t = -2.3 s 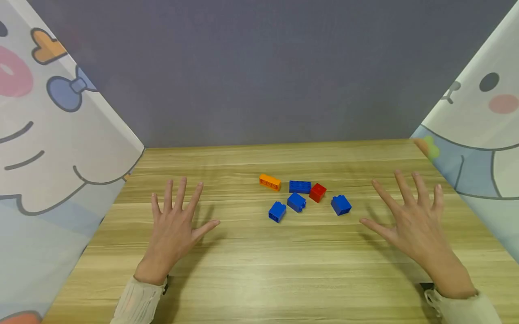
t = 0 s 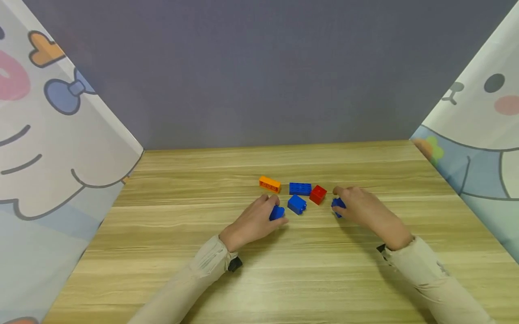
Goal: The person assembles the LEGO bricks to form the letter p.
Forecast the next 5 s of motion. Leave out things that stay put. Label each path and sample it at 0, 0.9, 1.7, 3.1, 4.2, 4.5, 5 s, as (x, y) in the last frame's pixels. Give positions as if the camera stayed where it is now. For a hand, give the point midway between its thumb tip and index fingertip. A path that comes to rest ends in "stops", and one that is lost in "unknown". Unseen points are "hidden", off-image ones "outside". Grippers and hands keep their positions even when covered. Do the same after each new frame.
small blue square brick: (277, 213) (276, 213) (271, 217) (275, 226) stops
small blue square brick: (338, 207) (339, 197) (322, 194) (275, 213) stops
left hand: (284, 217) (278, 211) (273, 222) (272, 227) stops
right hand: (336, 205) (338, 198) (322, 197) (277, 219) stops

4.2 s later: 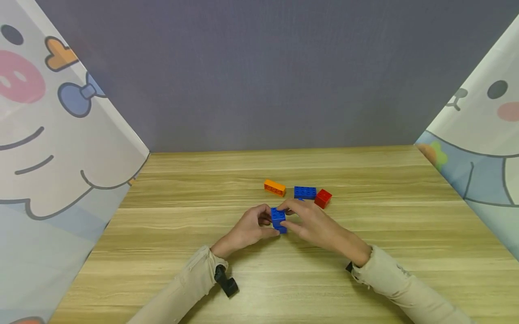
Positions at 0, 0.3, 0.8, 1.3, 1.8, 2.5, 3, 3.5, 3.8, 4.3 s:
right hand: (279, 223) (280, 223) (280, 223) (281, 224) (281, 223) (282, 224) (286, 213) (303, 199) (308, 192) (301, 190)

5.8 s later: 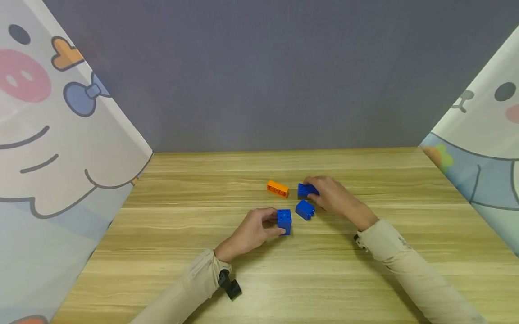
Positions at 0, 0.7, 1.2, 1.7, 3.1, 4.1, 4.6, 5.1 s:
long blue brick: (308, 191) (307, 188) (301, 195) (294, 205) (292, 212) stops
left hand: (287, 229) (287, 228) (287, 229) (288, 227) (287, 226) (288, 226) (288, 226) (288, 218)
right hand: (307, 192) (304, 191) (297, 199) (291, 209) (287, 218) stops

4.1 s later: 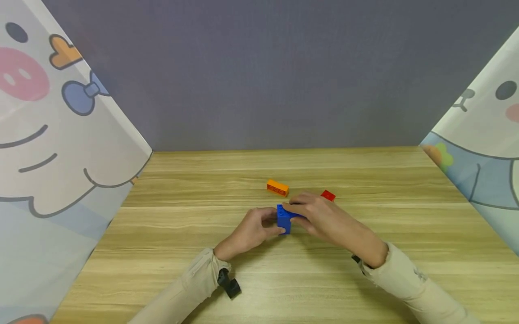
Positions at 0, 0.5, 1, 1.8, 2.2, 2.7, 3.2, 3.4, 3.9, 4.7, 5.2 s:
small blue square brick: (306, 208) (306, 208) (306, 208) (306, 208) (306, 208) (305, 206) (308, 207) (310, 208) (309, 207) (309, 200) (309, 191)
right hand: (287, 218) (287, 218) (287, 218) (299, 207) (311, 199) (307, 207) (305, 210) (306, 212) (307, 216) (307, 205) (310, 194)

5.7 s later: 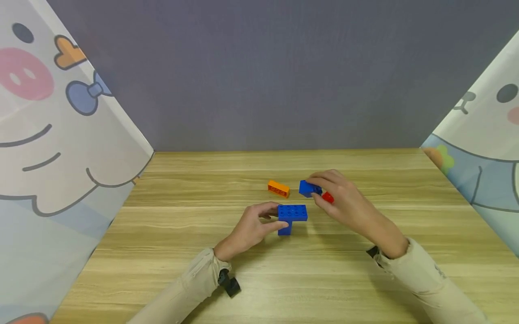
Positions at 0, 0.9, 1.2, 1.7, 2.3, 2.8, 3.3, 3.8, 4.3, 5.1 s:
small blue square brick: (310, 188) (298, 195) (293, 197) (288, 201) (286, 203) stops
right hand: (310, 191) (296, 198) (290, 201) (281, 208) (281, 210) (279, 210) (280, 210) (279, 211) (280, 211) (285, 209)

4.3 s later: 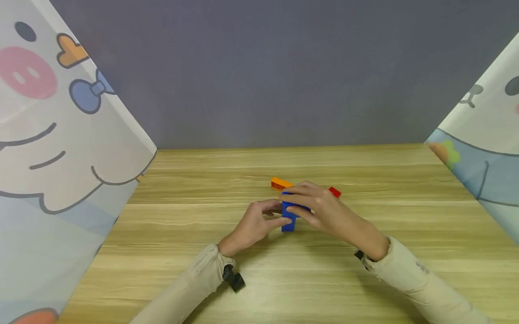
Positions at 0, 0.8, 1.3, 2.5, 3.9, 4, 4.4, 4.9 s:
small red brick: (335, 193) (335, 193) (335, 193) (335, 193) (330, 191) (329, 190) (324, 188) (320, 189)
right hand: (284, 208) (289, 206) (305, 200) (335, 187) (329, 194) (329, 193) (325, 191) (319, 194)

